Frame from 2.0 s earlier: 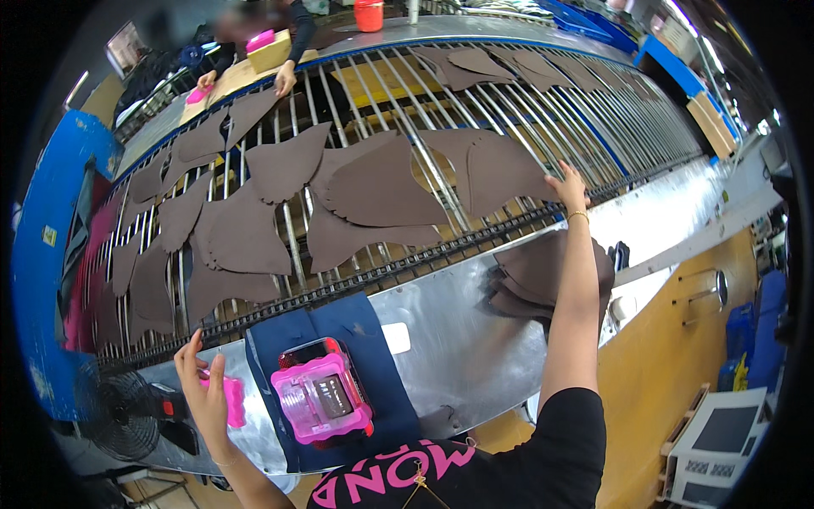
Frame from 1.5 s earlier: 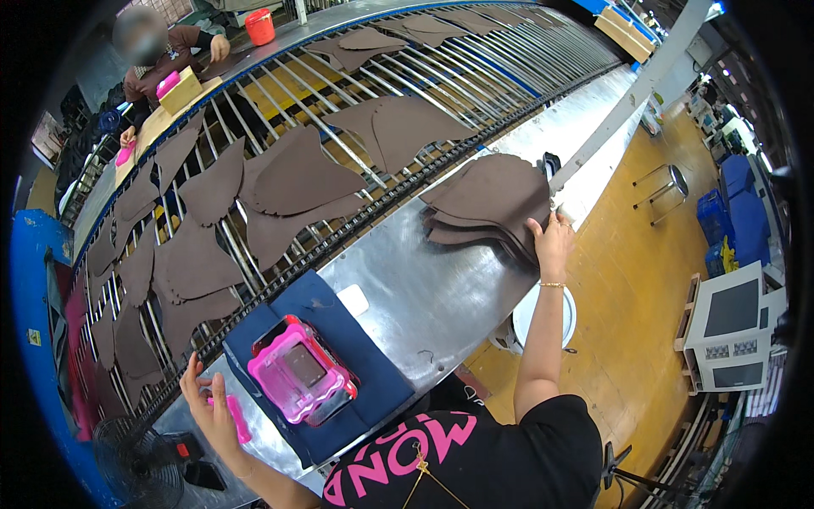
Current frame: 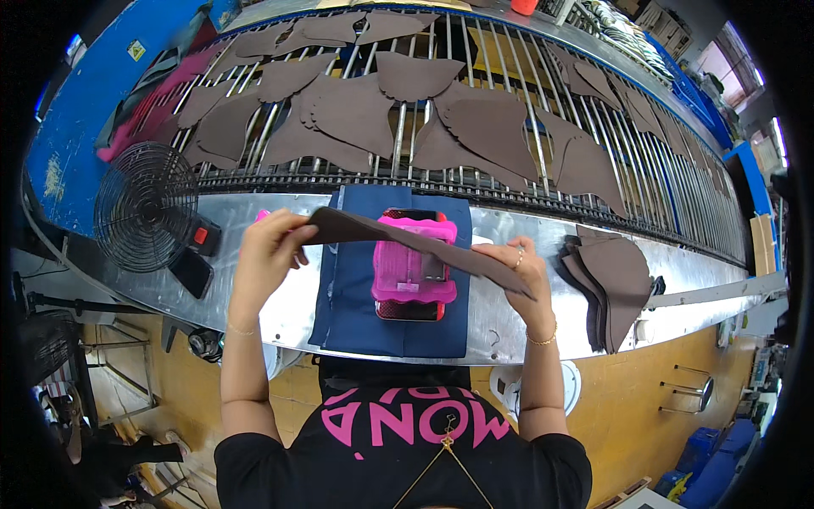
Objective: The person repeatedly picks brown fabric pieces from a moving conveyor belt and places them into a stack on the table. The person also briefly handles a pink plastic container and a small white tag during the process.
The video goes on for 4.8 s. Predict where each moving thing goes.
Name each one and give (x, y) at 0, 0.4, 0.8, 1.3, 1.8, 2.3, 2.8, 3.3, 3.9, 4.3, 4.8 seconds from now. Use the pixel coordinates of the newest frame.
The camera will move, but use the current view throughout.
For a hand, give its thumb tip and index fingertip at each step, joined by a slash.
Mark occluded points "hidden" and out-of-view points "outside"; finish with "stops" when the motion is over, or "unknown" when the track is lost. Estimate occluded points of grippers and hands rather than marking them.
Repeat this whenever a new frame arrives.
brown scalloped fabric piece: (420, 244) (546, 275) (601, 225) (581, 136) (556, 131) stops
brown scalloped fabric piece: (619, 274) (619, 274) (619, 274) (619, 274) (619, 274) (619, 268) (618, 269) (617, 267) (653, 252) (449, 101) (349, 148)
left hand: (305, 230)/(305, 228) (434, 239)/(435, 228) (598, 145)/(605, 138) (427, 118)/(430, 63) (331, 169)/(313, 124) (305, 203)/(285, 162) (319, 210)/(297, 168) (326, 215)/(304, 171) (340, 196)/(319, 147) (336, 165)/(339, 145) (226, 215)/(226, 207)
right hand: (485, 267)/(475, 248) (556, 309)/(557, 303) (629, 274)/(627, 272) (587, 164)/(590, 162) (630, 256)/(638, 260) (622, 300)/(637, 306) (624, 299)/(636, 309) (622, 309)/(632, 320) (645, 309)/(655, 292) (525, 221)/(524, 192) (427, 237)/(442, 233)

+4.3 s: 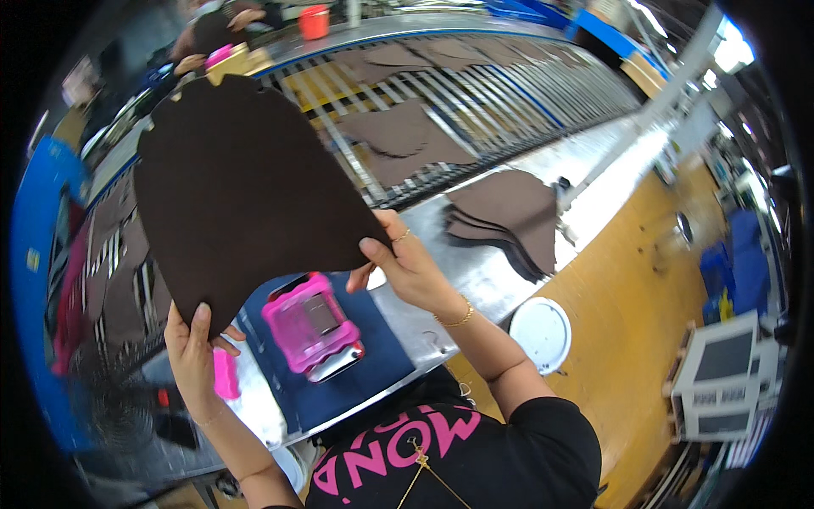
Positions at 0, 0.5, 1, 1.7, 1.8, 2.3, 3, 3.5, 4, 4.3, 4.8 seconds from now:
brown scalloped fabric piece: (248, 191) (211, 274) (409, 263) (394, 198) (362, 206) (420, 126) (403, 138) stops
brown scalloped fabric piece: (511, 206) (511, 206) (511, 206) (511, 206) (511, 206) (511, 206) (511, 205) (506, 186) (218, 234) (219, 312) (408, 258)
left hand: (200, 300)/(199, 279) (162, 378)/(160, 372) (294, 308)/(290, 303) (401, 143)/(394, 141) (392, 153)/(393, 149) (294, 239)/(293, 188) (243, 302)/(204, 266) (253, 308)/(208, 271) (175, 328)/(176, 320) (176, 373)/(175, 369) (304, 302)/(302, 295)
right hand: (362, 244)/(350, 220) (307, 305)/(316, 295) (447, 279)/(446, 272) (423, 212)/(428, 205) (393, 205)/(395, 210) (417, 148)/(412, 152) (537, 236)/(558, 231) (540, 221)/(542, 205) (332, 273)/(321, 254) (322, 304)/(307, 294) (455, 278)/(456, 271)

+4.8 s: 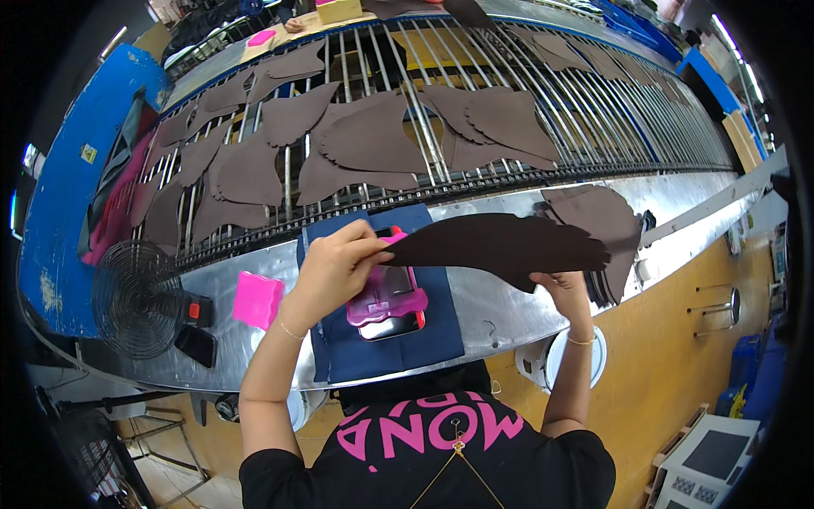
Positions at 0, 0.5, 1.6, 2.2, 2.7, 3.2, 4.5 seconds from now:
brown scalloped fabric piece: (502, 244) (581, 164) (408, 71) (377, 93) stops
left hand: (384, 256)/(384, 248) (495, 107)/(499, 101) (349, 270)/(351, 251) (345, 263)/(354, 252) (311, 255)/(356, 248) (325, 258)/(368, 223) (328, 267)/(352, 224)
right hand: (531, 276)/(534, 270) (621, 215)/(625, 212) (409, 101)/(411, 114) (442, 305)/(452, 263) (428, 311)/(438, 281) (437, 305)/(449, 278) (435, 309)/(445, 279)

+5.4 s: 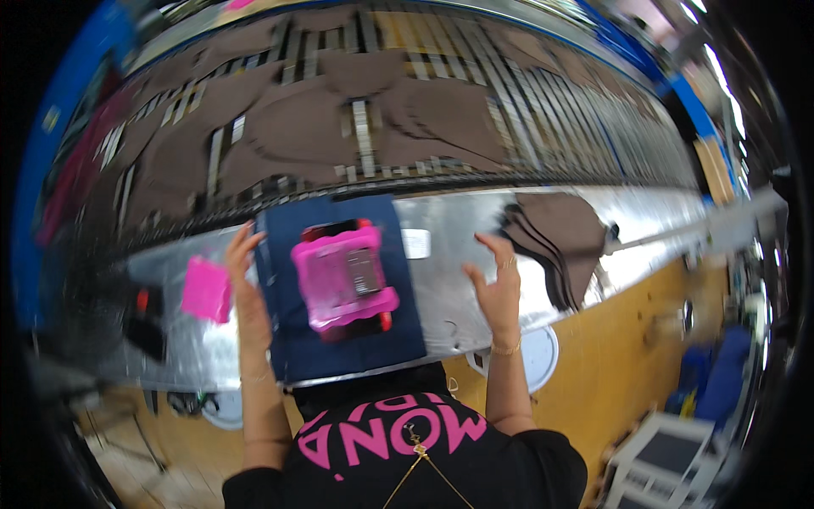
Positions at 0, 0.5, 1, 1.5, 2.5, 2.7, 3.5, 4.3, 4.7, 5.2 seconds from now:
brown scalloped fabric piece: (566, 229) (564, 234) (550, 118) (245, 170) (561, 235) (596, 148) (529, 119) (518, 122) stops
brown scalloped fabric piece: hidden hidden hidden (570, 232) (570, 232) (570, 232) (570, 232) (584, 199) (339, 114) (313, 200)
left hand: (241, 272)/(259, 232) (230, 255)/(237, 227) (269, 221)/(232, 177) (148, 280)/(150, 270) (451, 210)/(448, 203) (472, 137)/(473, 89) (185, 243)/(173, 221) (239, 251)/(227, 214) (192, 229)/(194, 206) (204, 278)/(203, 270)
right hand: (459, 267)/(479, 238) (579, 276)/(599, 277) (605, 224)/(613, 196) (357, 261)/(368, 253) (574, 268)/(571, 269) (597, 210)/(598, 202) (557, 152)/(554, 162) (602, 261)/(607, 245) (413, 229)/(412, 208) (398, 251)/(385, 245)

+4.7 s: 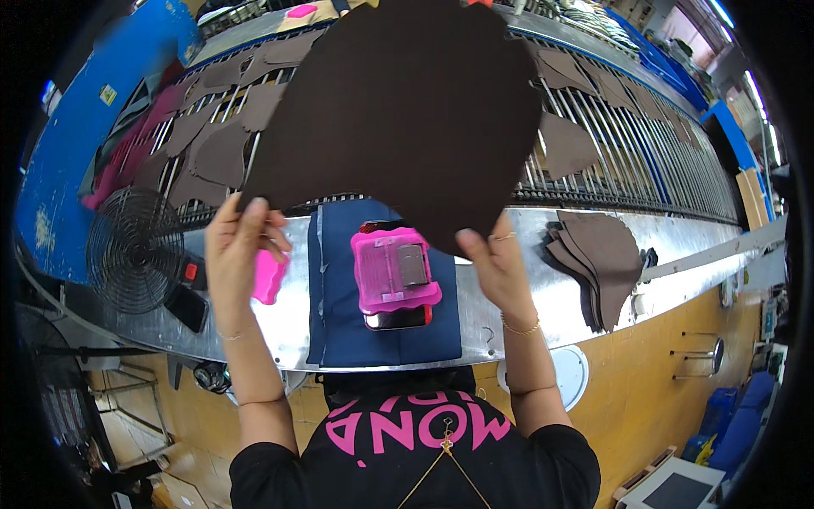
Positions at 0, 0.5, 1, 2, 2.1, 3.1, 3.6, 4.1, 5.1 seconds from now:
brown scalloped fabric piece: (407, 121) (377, 196) (550, 250) (561, 116) (558, 116) (544, 115) stops
brown scalloped fabric piece: (604, 251) (604, 251) (604, 251) (604, 251) (604, 251) (607, 250) (444, 133) (333, 210) (605, 154)
left hand: (265, 205)/(267, 186) (264, 253)/(264, 247) (421, 257)/(419, 246) (229, 192)/(214, 166) (217, 205)/(203, 182) (265, 223)/(280, 231) (328, 203)/(330, 178) (223, 247)/(228, 249) (428, 181)/(427, 155)
right hand: (466, 228)/(466, 209) (449, 251)/(438, 244) (555, 296)/(558, 294) (554, 140)/(569, 143) (551, 137)/(565, 141) (616, 286)/(631, 274) (515, 226)/(523, 199) (433, 247)/(406, 233) (642, 203)/(642, 194)

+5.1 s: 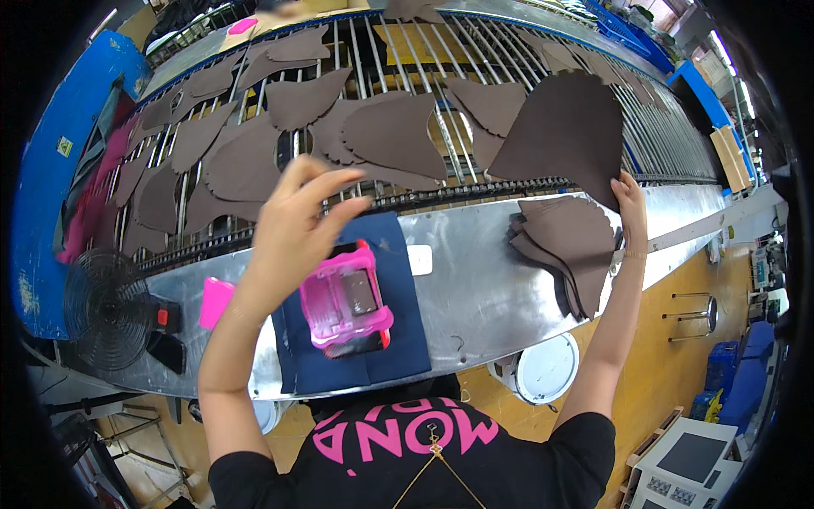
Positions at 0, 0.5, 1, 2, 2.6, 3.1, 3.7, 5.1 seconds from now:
brown scalloped fabric piece: (566, 134) (514, 145) (504, 139) stops
brown scalloped fabric piece: (572, 238) (572, 238) (576, 233) (571, 237) (541, 166) (272, 217) (419, 255) (400, 83)
left hand: (359, 205)/(356, 176) (209, 262)/(204, 248) (231, 249)/(218, 223) (249, 281)/(246, 263) (273, 261)/(258, 231) (169, 293)/(172, 283) (303, 274)/(303, 268) (241, 269)/(218, 236)
right hand: (611, 180)/(611, 170) (554, 157)/(559, 149) (594, 267)/(610, 270) (591, 268)/(605, 276) (591, 228)/(599, 209) (362, 269)/(353, 250) (473, 275)/(472, 271) (410, 105)/(412, 105)

